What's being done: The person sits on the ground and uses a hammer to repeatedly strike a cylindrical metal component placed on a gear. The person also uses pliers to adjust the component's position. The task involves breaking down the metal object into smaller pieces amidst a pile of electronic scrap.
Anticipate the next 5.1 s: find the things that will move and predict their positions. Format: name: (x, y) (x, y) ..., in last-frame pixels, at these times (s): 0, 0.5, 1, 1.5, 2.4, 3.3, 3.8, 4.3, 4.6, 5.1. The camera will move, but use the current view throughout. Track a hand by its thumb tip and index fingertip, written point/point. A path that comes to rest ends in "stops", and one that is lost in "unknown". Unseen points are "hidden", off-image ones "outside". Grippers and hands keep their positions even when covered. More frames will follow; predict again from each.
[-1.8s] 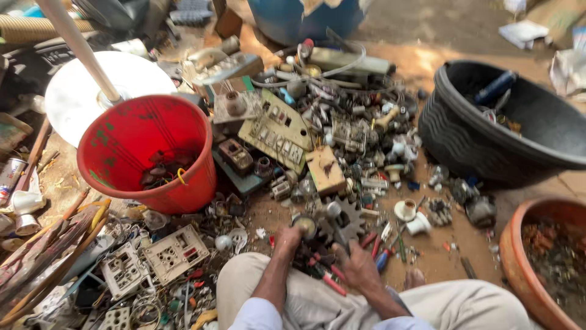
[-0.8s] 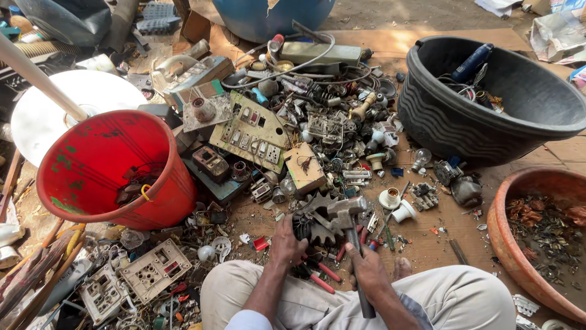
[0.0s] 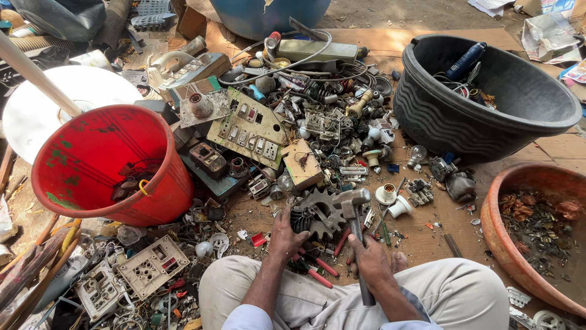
steel hammer with dark handle: (356, 227) (354, 249) (354, 250) (353, 250) (328, 233) (334, 226) (334, 224) (329, 229) (348, 221) (342, 214)
black finned cylindrical metal housing: (300, 221) (298, 220) (281, 224) (291, 222) (307, 223) (304, 222) (302, 219) (302, 208) stops
left hand: (309, 234)/(286, 204) (277, 225)/(263, 214) (270, 214)/(283, 214) (278, 205)/(288, 204) (279, 215)/(255, 215) (280, 213)/(280, 217) (281, 212)/(279, 217) (279, 217)/(279, 215) (281, 215)/(282, 231) (281, 217)/(282, 224)
right hand: (351, 236)/(351, 248) (344, 242)/(344, 251) (342, 244)/(342, 252) (342, 246)/(342, 253) (328, 252)/(336, 245) (333, 236)/(341, 235) (334, 232)/(340, 235) (326, 236)/(333, 242) (339, 235)/(340, 230) (334, 233)/(341, 237)

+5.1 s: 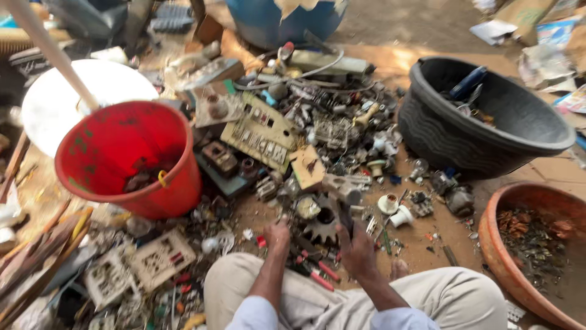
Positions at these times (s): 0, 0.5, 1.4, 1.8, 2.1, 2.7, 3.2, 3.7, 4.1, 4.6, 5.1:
steel hammer with dark handle: (346, 211) (338, 225) (334, 238) (334, 239) (334, 239) (334, 241) (331, 234) (333, 235) (332, 235) (340, 220) (349, 221)
black finned cylindrical metal housing: (307, 208) (303, 203) (299, 201) (294, 203) (289, 209) (285, 213) (302, 205) (302, 207) (302, 208) (303, 206) (296, 203)
left hand: (285, 216)/(285, 223) (284, 215)/(287, 222) (287, 218)/(287, 220) (292, 217)/(282, 220) (290, 223)/(291, 231) (285, 228)/(281, 223) (293, 227)/(289, 221) (293, 235)/(283, 218) (293, 234)/(283, 218) (287, 215)/(293, 220) (283, 211)/(285, 207)
right hand: (338, 229)/(344, 234) (333, 228)/(334, 242) (323, 242)/(330, 248) (322, 245)/(329, 248) (322, 246)/(329, 248) (322, 247)/(327, 251) (321, 241)/(323, 247) (321, 241)/(326, 246) (324, 238)/(324, 245) (332, 234)/(334, 240) (340, 232)/(340, 238)

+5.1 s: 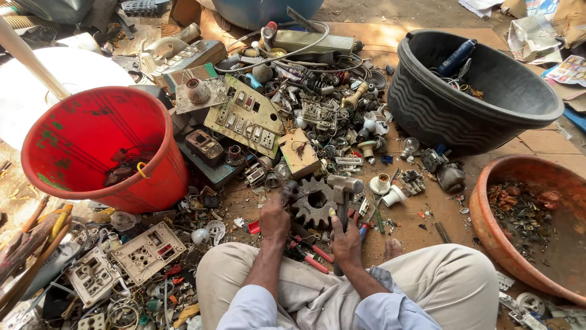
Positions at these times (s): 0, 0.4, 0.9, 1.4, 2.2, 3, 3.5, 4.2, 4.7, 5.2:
steel hammer with dark handle: (342, 209) (342, 209) (337, 209) (324, 224) (326, 232) (326, 232) (326, 232) (326, 232) (326, 232) (332, 223)
black finned cylindrical metal housing: (289, 192) (293, 187) (300, 194) (298, 187) (321, 208) (318, 216) (294, 199) (296, 204) (290, 201) (297, 200)
small round silver plate: hidden hidden (300, 194) (298, 187) (320, 205) (322, 216) (327, 210) (393, 166) (475, 83) (475, 83)
left hand: (277, 200)/(279, 195) (275, 204)/(281, 197) (285, 203)/(286, 206) (283, 198)/(289, 205) (301, 213)/(305, 218) (303, 217)/(303, 212) (276, 206)/(280, 215) (280, 210)/(279, 215) (272, 212)/(277, 215) (277, 208)/(278, 208)
right hand: (334, 219)/(333, 226) (333, 220)/(332, 226) (330, 217)/(330, 224) (314, 230)/(320, 239) (321, 213)/(329, 202) (320, 213)/(321, 207) (331, 221)/(327, 218) (409, 170)/(409, 153) (343, 219)/(345, 210) (323, 224)/(327, 228)

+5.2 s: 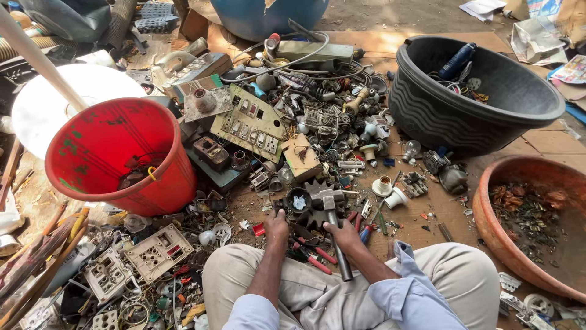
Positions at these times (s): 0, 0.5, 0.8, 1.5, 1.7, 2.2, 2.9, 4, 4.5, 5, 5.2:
steel hammer with dark handle: (333, 223) (332, 224) (339, 222) (321, 210) (338, 215) (338, 210) (355, 224) (348, 222) stops
black finned cylindrical metal housing: (299, 201) (304, 201) (308, 197) (310, 210) (312, 209) (315, 206) stops
flat rusty metal chisel: hidden hidden hidden hidden hidden hidden hidden (262, 212) (310, 220) (284, 187) (292, 186)
left hand: (279, 209)/(281, 209) (286, 211)/(287, 213) (290, 207)/(294, 214) (295, 207)/(292, 213) (294, 207)/(293, 214) (294, 205)/(295, 211) (296, 202)/(290, 203) (269, 212)/(267, 212) (315, 234)/(319, 219) (289, 187)/(291, 186) (296, 187)/(295, 184)
right hand: (325, 223)/(329, 228) (326, 228)/(336, 223) (331, 225)/(333, 231) (320, 224)/(326, 220) (330, 224)/(328, 215) (335, 213)/(336, 228) (345, 220)/(346, 225) (292, 243)/(304, 232) (323, 234)/(322, 232) (334, 222)/(337, 217) (335, 220)/(339, 213)

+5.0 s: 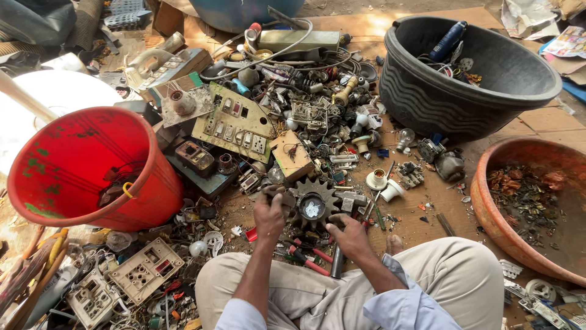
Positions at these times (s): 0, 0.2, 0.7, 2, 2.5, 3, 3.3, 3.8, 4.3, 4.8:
steel hammer with dark handle: (344, 225) (344, 225) (344, 225) (344, 225) (344, 225) (344, 225) (344, 224) (345, 219) (352, 196) (335, 195)
flat rusty metal chisel: (274, 193) (283, 191) (280, 190) (275, 191) (290, 191) (297, 190) stops
left hand: (279, 193)/(281, 191) (287, 192)/(286, 188) (284, 190)/(283, 187) (282, 193)/(282, 188) (295, 194)/(293, 187) (301, 200)/(299, 197) (302, 203)/(299, 196) (298, 200)/(294, 206) (303, 201)/(300, 203) (302, 199)/(298, 201)
right hand: (329, 226)/(332, 219) (330, 223)/(333, 215) (322, 215)/(329, 203) (305, 224)/(316, 196) (306, 227)/(317, 199) (309, 228)/(317, 200) (336, 218)/(348, 209) (337, 218)/(344, 218) (349, 217)/(350, 207) (340, 221)/(340, 205)

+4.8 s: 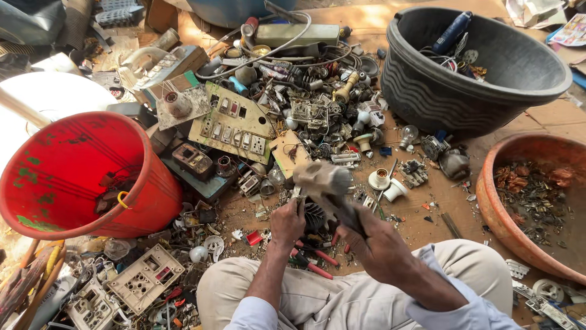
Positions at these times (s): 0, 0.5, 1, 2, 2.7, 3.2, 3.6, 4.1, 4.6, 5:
steel hammer with dark handle: (337, 202) (333, 191) (325, 203) (339, 214) (344, 199) (353, 221) (344, 273) (328, 277) (321, 281) (321, 281)
black finned cylindrical metal housing: (313, 216) (313, 216) (313, 216) (313, 216) (313, 216) (313, 216) (313, 216) (313, 216) (394, 248) (351, 254)
flat rusty metal chisel: (298, 195) (294, 192) hidden hidden (285, 197) (286, 195) (250, 211) (250, 217) (250, 217) (247, 227)
left hand: (303, 203)/(299, 205) (298, 198)/(296, 202) (302, 199)/(298, 202) (300, 202)/(297, 206) (304, 205)/(299, 213) (283, 198)/(286, 202) (252, 215)/(252, 217) (275, 215)/(268, 205) (201, 220)/(197, 224) (241, 222)/(229, 219)
right hand: (344, 232)/(343, 214) (343, 228)/(343, 211) (332, 228)/(335, 221) (338, 234)/(345, 224) (345, 221)/(349, 226) (350, 233)/(349, 243) (333, 274)/(337, 279) (317, 285)/(325, 293) (366, 242)/(375, 233) (351, 250)/(343, 232)

